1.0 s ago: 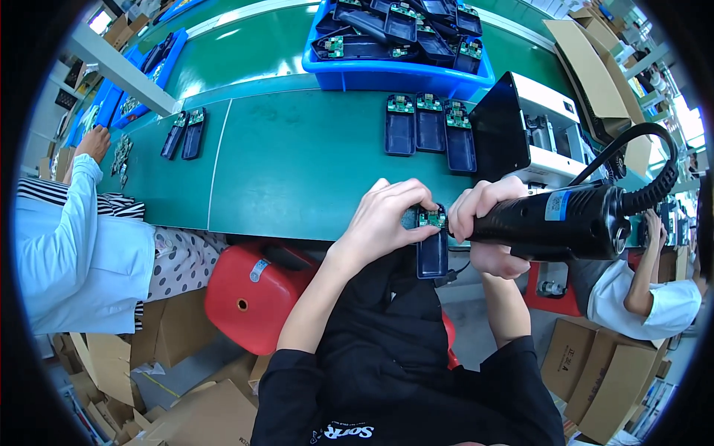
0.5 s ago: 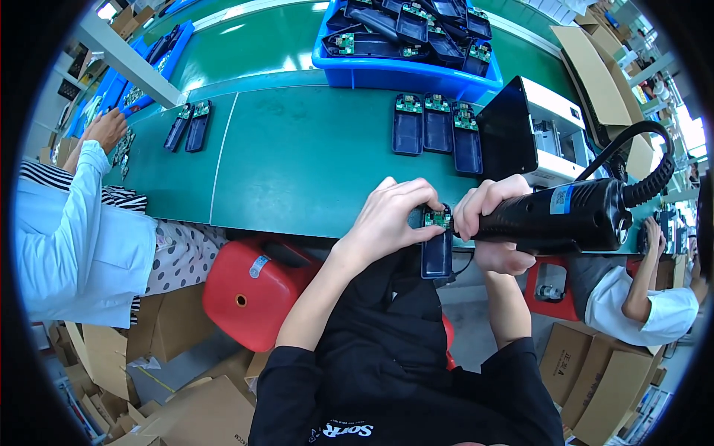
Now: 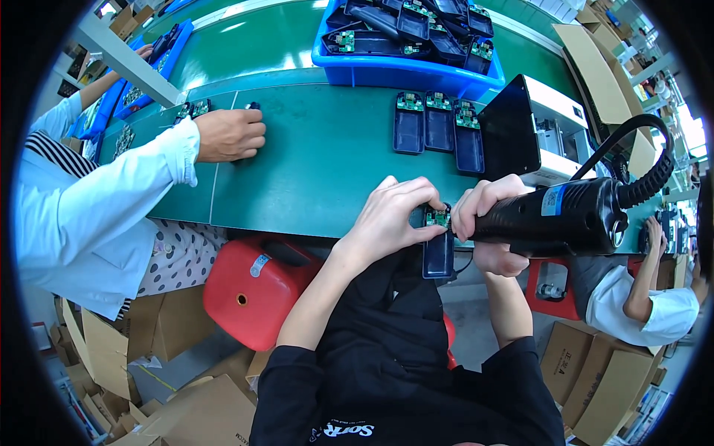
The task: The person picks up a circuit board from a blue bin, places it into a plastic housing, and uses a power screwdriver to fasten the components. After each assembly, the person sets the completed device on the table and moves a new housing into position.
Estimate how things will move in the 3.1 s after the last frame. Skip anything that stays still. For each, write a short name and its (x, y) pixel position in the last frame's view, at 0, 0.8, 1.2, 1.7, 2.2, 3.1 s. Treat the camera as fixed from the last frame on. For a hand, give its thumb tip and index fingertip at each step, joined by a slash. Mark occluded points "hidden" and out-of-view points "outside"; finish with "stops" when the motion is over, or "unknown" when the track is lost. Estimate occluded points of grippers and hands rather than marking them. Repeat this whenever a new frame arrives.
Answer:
black power screwdriver: hidden (539, 231) (550, 268) (531, 273) (536, 274) (646, 251)
black plastic housing with circuit board: (437, 243) (433, 246) (426, 245) (442, 126) stops
black plastic housing with circuit board: (247, 132) (247, 132) (247, 132) (247, 132) (301, 154) (427, 216)
left hand: (436, 232)/(433, 211) (436, 232)/(436, 212) (431, 226)/(434, 205) (445, 108)/(447, 88) (274, 102)/(291, 85) (395, 202)/(399, 181)

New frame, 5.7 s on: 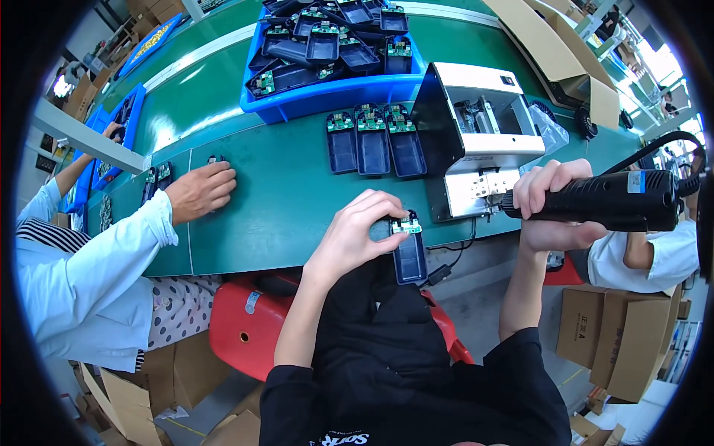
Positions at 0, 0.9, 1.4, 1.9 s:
black power screwdriver: (600, 201) (535, 216) (498, 205) (494, 210)
black plastic housing with circuit board: (408, 249) (399, 253) stops
right hand: (613, 241)/(557, 178) (538, 290)/(473, 208) (486, 281)/(435, 202) (479, 285)/(433, 204)

